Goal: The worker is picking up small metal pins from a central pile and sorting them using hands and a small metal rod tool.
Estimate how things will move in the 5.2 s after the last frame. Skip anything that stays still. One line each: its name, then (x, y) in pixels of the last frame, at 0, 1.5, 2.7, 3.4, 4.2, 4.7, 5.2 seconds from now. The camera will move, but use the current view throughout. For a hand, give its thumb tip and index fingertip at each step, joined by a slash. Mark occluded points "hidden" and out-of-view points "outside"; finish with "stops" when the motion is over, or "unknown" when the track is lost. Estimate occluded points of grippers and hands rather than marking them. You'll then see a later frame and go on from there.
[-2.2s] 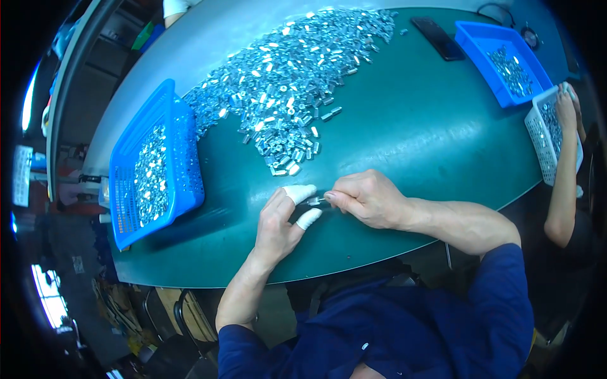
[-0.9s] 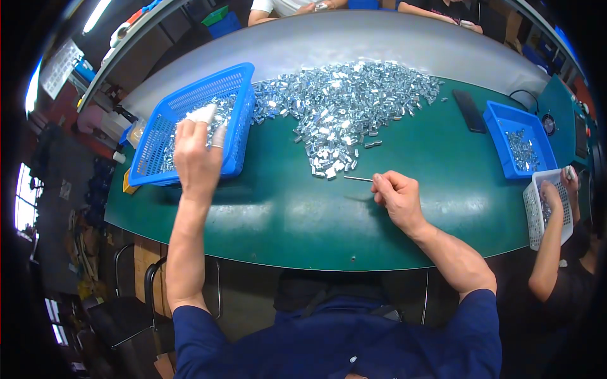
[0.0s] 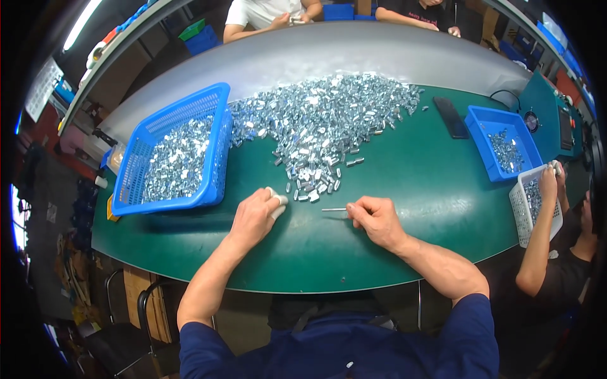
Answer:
thin metal rod: (337, 209) (331, 227) (329, 226) (342, 201) (336, 204) (333, 213) (331, 217)
handful of small metal pins: hidden (318, 227) (321, 227) (287, 219) hidden hidden hidden
handful of small metal pins: hidden hidden hidden hidden (295, 200) (327, 212) hidden
left hand: (283, 210)/(284, 203) (316, 232)/(314, 223) (321, 231)/(320, 222) (282, 220)/(279, 214) (290, 205)/(289, 197) (325, 219)/(327, 210) (222, 184)/(220, 176)
right hand: (349, 207)/(351, 219) (344, 228)/(347, 229) (333, 226)/(338, 228) (357, 205)/(355, 208) (352, 203)/(349, 205) (342, 211)/(345, 223) (345, 213)/(348, 233)

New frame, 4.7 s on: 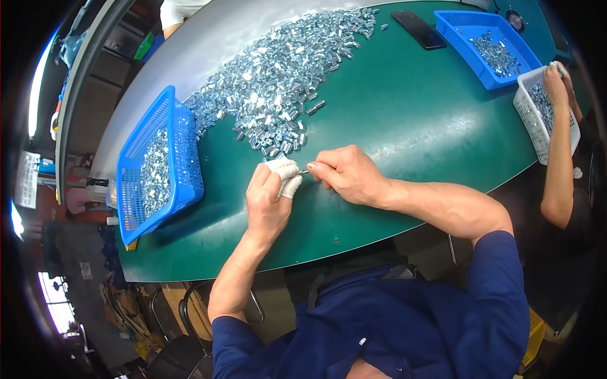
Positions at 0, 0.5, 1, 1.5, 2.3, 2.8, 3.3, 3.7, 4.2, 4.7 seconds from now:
thin metal rod: (304, 171) (301, 177) (292, 198) (298, 191) (308, 166) (309, 165) (313, 177) (312, 181) stops
handful of small metal pins: hidden hidden hidden (262, 134) (292, 169) (289, 176) (304, 183) (308, 186) (312, 187) (315, 189)
left hand: (298, 180)/(295, 171) (186, 183)/(180, 177) (315, 114)/(314, 102) (265, 143)/(261, 132) (289, 173)/(284, 165) (296, 177)/(291, 170) (301, 182)/(296, 176) (311, 187)/(307, 178) (307, 184)/(310, 177) (307, 191)/(304, 182)
right hand: (311, 166)/(322, 178) (313, 168)/(327, 188) (305, 199)/(330, 196) (310, 195)/(332, 193) (323, 160)/(323, 163) (324, 158)/(325, 161) (320, 172)/(330, 186) (318, 174)/(327, 185) (315, 178)/(318, 175) (313, 179)/(324, 190)

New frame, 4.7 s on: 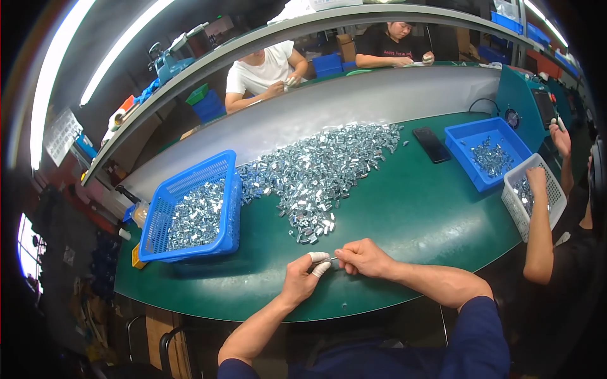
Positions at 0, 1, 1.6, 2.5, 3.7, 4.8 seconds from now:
thin metal rod: (333, 259) (333, 236) (330, 245) (334, 248) (332, 254) (334, 261)
handful of small metal pins: hidden hidden (314, 245) (321, 252) (329, 259) (330, 267)
left hand: (328, 264)/(326, 257) (245, 221)/(242, 206) (311, 248)/(309, 241) (321, 253)/(319, 247) (327, 259)/(330, 254) (328, 266)/(329, 262)
right hand: (335, 255)/(341, 266) (344, 231)/(348, 248) (342, 244)/(343, 251) (344, 243)/(345, 250) (336, 252)/(339, 262) (340, 258)/(345, 263)

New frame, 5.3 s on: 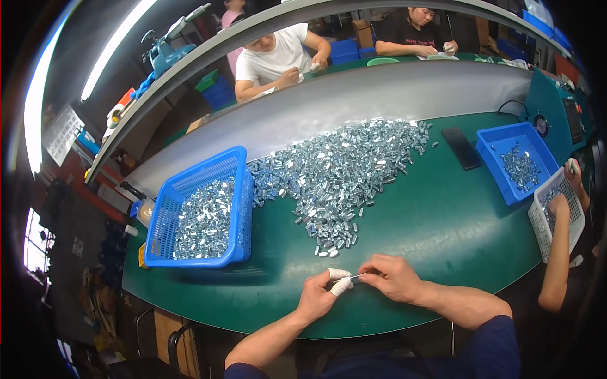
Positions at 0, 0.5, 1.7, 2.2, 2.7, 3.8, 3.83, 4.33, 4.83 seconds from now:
thin metal rod: (356, 277) (354, 279) (356, 280) (355, 277) (353, 271) (354, 273) (354, 272) (350, 263) (353, 273)
handful of small metal pins: hidden hidden hidden hidden hidden (321, 263) (322, 263) (335, 264) (336, 271)
left hand: (348, 281)/(348, 276) (349, 282)/(349, 276) (351, 283)/(351, 277) (349, 280)/(350, 274) (336, 278)/(331, 272) (319, 267)/(319, 259) (320, 267)/(319, 259) (332, 272)/(336, 258) (334, 274)/(335, 264)
right hand: (361, 279)/(362, 272) (361, 279)/(365, 278) (362, 275)/(366, 285) (361, 277)/(364, 275) (367, 260)/(370, 277) (367, 262)/(370, 277) (367, 262)/(370, 277) (364, 264)/(367, 268) (368, 271)/(369, 274)

